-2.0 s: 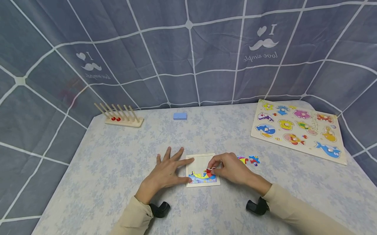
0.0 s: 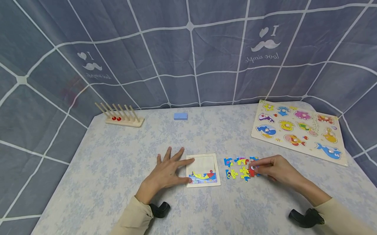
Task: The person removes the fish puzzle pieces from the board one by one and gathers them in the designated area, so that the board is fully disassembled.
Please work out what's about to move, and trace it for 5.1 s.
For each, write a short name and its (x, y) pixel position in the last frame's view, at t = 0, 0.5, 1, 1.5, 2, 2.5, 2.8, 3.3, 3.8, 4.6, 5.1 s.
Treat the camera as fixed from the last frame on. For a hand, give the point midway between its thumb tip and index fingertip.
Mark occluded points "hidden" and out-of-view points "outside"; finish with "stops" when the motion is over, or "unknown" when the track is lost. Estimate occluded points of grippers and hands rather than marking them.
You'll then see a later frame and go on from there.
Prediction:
right hand: (250, 168) (256, 171) (257, 171) (258, 171) (254, 169) (211, 173) (195, 174) (195, 176) (195, 176) (191, 186) (191, 177)

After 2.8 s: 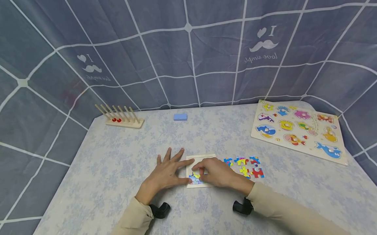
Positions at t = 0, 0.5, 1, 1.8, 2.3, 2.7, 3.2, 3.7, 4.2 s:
blue corner puzzle piece with yellow tip: (194, 180) (194, 180) (194, 180) (192, 183) (192, 178) (199, 179) (220, 184) (233, 189) (233, 188)
right hand: (195, 174) (194, 176) (195, 176) (191, 187) (191, 178) (196, 175) (217, 180) (229, 186) (229, 184)

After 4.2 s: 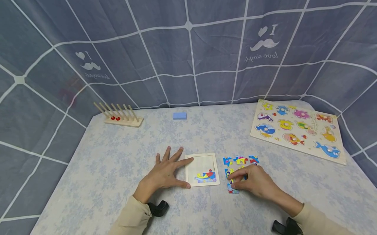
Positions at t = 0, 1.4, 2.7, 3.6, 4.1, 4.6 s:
yellow and blue edge puzzle piece: (201, 178) (201, 178) (201, 184) (211, 180) (239, 185) (249, 187)
right hand: (229, 183) (205, 178) (202, 186) (210, 179) (237, 182) (245, 186)

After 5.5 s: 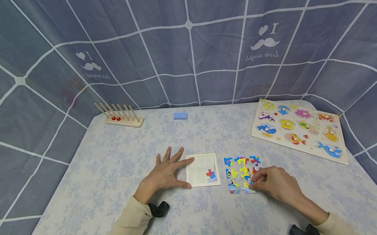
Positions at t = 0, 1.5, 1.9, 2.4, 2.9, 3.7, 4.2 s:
red and blue corner puzzle piece: (211, 176) (212, 177) (212, 177) (211, 178) (211, 178) (234, 180) hidden
right hand: (250, 187) (209, 172) (211, 173) (209, 180) (209, 179) (230, 176) unknown

